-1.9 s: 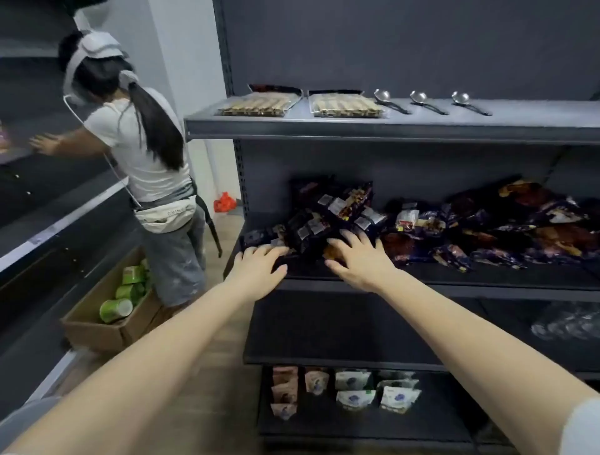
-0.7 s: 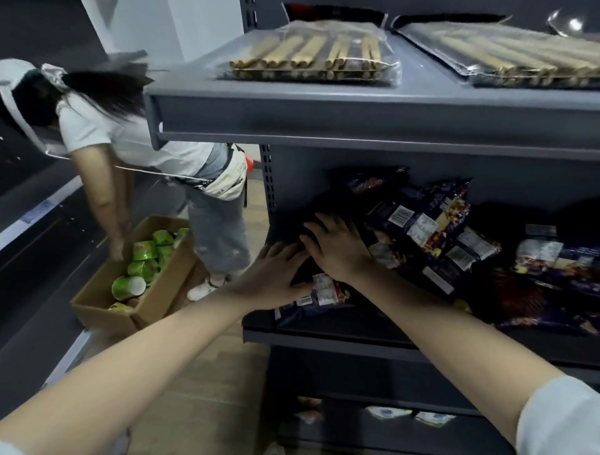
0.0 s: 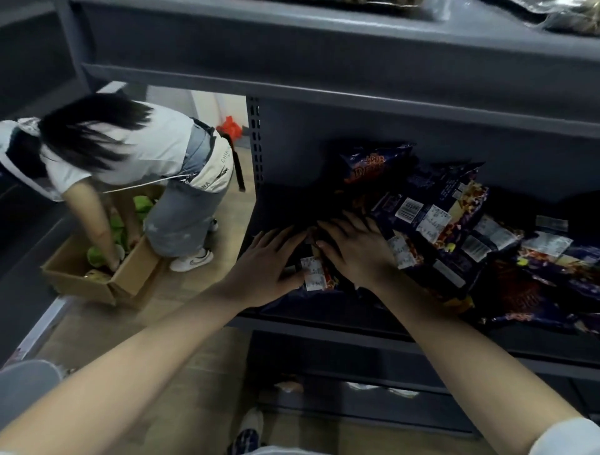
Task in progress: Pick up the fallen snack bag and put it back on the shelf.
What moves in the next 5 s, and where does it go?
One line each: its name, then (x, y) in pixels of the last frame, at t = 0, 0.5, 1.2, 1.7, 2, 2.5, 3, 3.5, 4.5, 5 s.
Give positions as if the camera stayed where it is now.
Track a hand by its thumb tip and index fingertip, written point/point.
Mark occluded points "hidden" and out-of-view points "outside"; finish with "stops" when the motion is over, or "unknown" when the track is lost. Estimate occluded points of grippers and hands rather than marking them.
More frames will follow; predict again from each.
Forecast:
dark blue chip bag: (309, 274) (303, 273) (300, 263) (284, 269) (280, 263) (296, 230) (302, 226) (253, 207) (293, 196) (294, 183)
dark blue chip bag: (433, 208) (433, 208) (433, 208) (433, 208) (433, 208) (409, 246) (411, 244) (352, 309) hidden hidden
dark blue chip bag: (398, 251) (399, 250) (392, 254) (369, 271) (369, 271) hidden hidden hidden (380, 244) (383, 240)
left hand: (308, 271)/(305, 229) (302, 272)/(301, 221) (280, 279)/(297, 251) (272, 253)/(281, 228) (265, 267)/(273, 238) (250, 246)/(257, 212) (264, 246)/(266, 217) (230, 232)/(233, 207) (254, 215)/(257, 178) (280, 282)/(286, 252)
right hand: (321, 241)/(324, 221) (321, 239)/(323, 223) (330, 228)/(323, 217) (276, 298)/(275, 238) (281, 291)/(283, 245) (309, 236)/(310, 215) (335, 213)/(313, 212) (316, 189)/(313, 158) (298, 195)/(308, 179) (304, 189)/(321, 174)

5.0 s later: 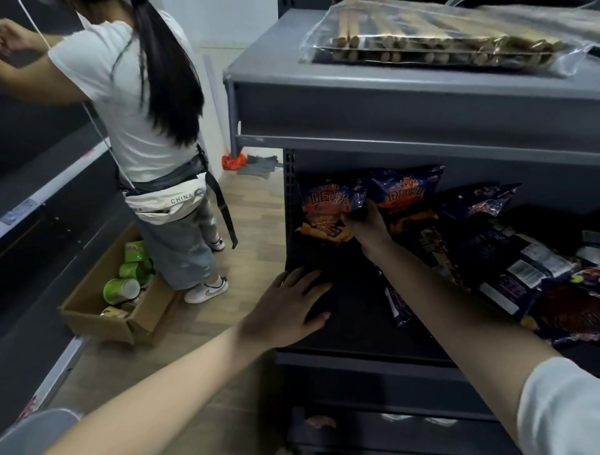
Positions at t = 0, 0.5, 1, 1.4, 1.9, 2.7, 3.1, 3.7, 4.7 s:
dark blue chip bag: (328, 210) (321, 205) (320, 197) stops
left hand: (327, 312)/(328, 281) (324, 311)/(325, 279) (324, 317)/(323, 284) (354, 407)/(350, 382) outside outside outside outside outside
right hand: (339, 216)/(353, 200) (341, 222)/(359, 201) (345, 256)/(354, 221) (380, 359)/(373, 329) outside outside outside outside outside

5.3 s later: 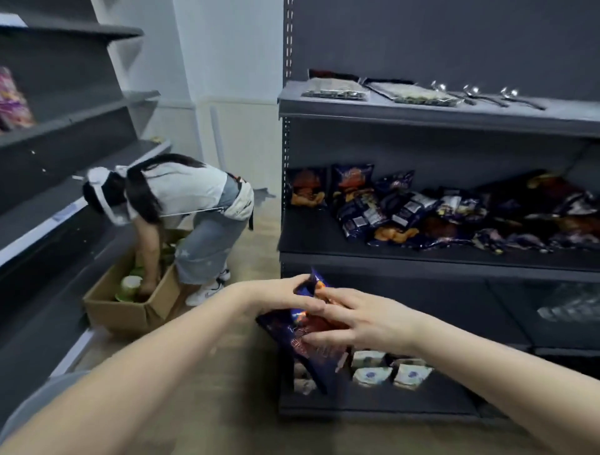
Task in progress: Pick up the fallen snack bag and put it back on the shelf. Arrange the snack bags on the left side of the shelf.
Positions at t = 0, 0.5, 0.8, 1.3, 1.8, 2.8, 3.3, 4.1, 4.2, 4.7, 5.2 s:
dark blue chip bag: (302, 330) (324, 226) (330, 237) (329, 185) (302, 186) (306, 195) (306, 195) (307, 189) stops
dark blue chip bag: (358, 216) (358, 216) (358, 216) (358, 216) (358, 216) (358, 216) (358, 216) (369, 213) (369, 212) (374, 190) (319, 224)
left hand: (321, 306)/(326, 285) (331, 217)/(311, 194) (338, 229)/(322, 195) (305, 194)/(299, 185) (299, 178)/(294, 165) (300, 213)/(303, 182) (297, 220)/(305, 187) (369, 238)/(371, 205) (370, 237)/(373, 205) (371, 197)/(379, 164) (318, 211)/(318, 193)
right hand: (345, 334)/(307, 327) (372, 211)/(366, 173) (346, 209)/(338, 191) (334, 187)/(347, 190) (321, 191)/(344, 181) (312, 216)/(315, 191) (311, 214)/(314, 188) (393, 200)/(397, 184) (394, 201)/(398, 185) (396, 191)/(396, 175) (343, 217)/(338, 204)

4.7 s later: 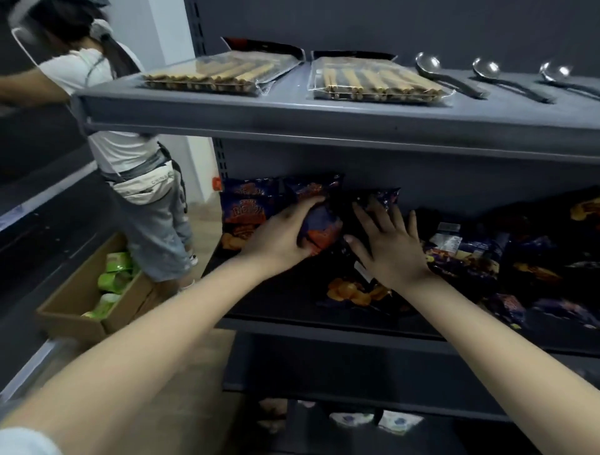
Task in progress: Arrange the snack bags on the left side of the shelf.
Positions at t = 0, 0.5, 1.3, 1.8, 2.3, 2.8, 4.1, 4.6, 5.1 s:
dark blue chip bag: (319, 228) (236, 280) (249, 240) (246, 241) (233, 240) (235, 220) stops
dark blue chip bag: (364, 263) (364, 263) (364, 263) (364, 263) (364, 263) (369, 254) (323, 248) (250, 285) (210, 263)
left hand: (311, 242)/(320, 193) (223, 267)/(234, 232) (230, 295)/(236, 260) (232, 302)/(240, 268) (251, 284)/(260, 248) (351, 288)/(360, 245) (341, 197)/(339, 182) (237, 259)/(226, 256) (182, 268)/(185, 267)
right hand: (347, 235)/(356, 204) (261, 278)/(256, 255) (258, 232)/(249, 210) (257, 233)/(258, 204) (294, 234)/(295, 204) (388, 260)/(395, 233) (335, 257)/(352, 230) (267, 257)/(276, 212) (221, 272)/(229, 255)

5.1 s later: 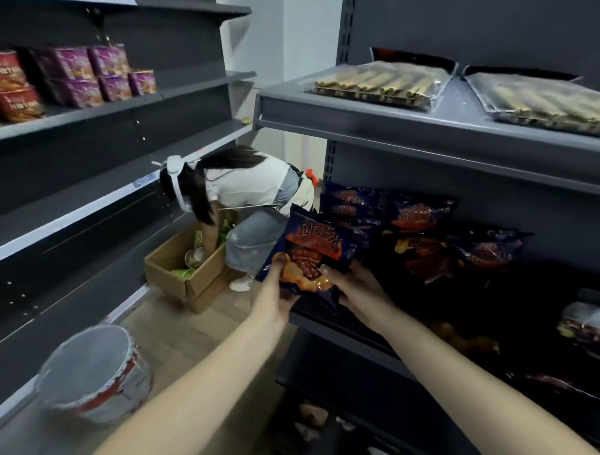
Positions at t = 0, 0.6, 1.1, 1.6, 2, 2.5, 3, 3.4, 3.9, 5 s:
dark blue chip bag: (309, 258) (334, 271) (329, 259) (329, 261) (332, 262) (330, 264) (318, 262) (323, 263) stops
dark blue chip bag: (424, 257) (424, 257) (424, 257) (424, 257) (424, 257) (424, 257) (424, 257) (424, 257) (428, 258) (437, 254)
left hand: (286, 256)/(288, 256) (312, 306)/(310, 270) (309, 306)/(313, 267) (308, 302)/(313, 276) (309, 303)/(314, 276) (304, 306)/(309, 278) (340, 292)/(347, 255) (418, 288)/(408, 251) (424, 271)/(401, 252) (429, 271)/(431, 262)
right hand: (321, 270)/(327, 256) (338, 281)/(370, 251) (335, 274)/(368, 247) (335, 276)/(367, 255) (337, 275)/(368, 257) (333, 279)/(366, 260) (367, 271)/(386, 246) (420, 307)/(431, 273) (441, 315)/(436, 290) (462, 321)/(459, 298)

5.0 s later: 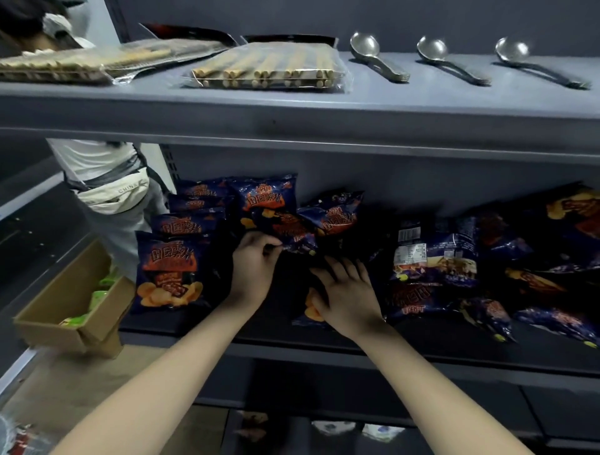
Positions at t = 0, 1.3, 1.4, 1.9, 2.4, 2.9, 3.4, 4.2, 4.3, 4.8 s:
dark blue chip bag: (279, 231) (244, 258) (260, 246) (273, 229) (272, 231) (263, 233) stops
dark blue chip bag: (323, 298) (323, 298) (323, 298) (323, 298) (323, 298) (323, 298) (323, 298) (327, 291) (327, 293) (292, 271)
left hand: (277, 249)/(276, 240) (247, 178)/(260, 172) (234, 175)/(242, 161) (257, 229)/(238, 175) (275, 311)/(280, 274) (274, 311)/(276, 276) (268, 308)/(272, 275) (325, 325)/(314, 264) (325, 328)/(314, 265) (286, 304)/(265, 244)
right hand: (313, 287)/(313, 266) (254, 258)/(259, 237) (268, 246)/(275, 231) (282, 242)/(294, 224) (283, 235)/(297, 227) (276, 240)/(288, 239) (282, 232)/(295, 210) (329, 318)/(339, 289) (328, 323)/(338, 290) (291, 303)/(318, 251)

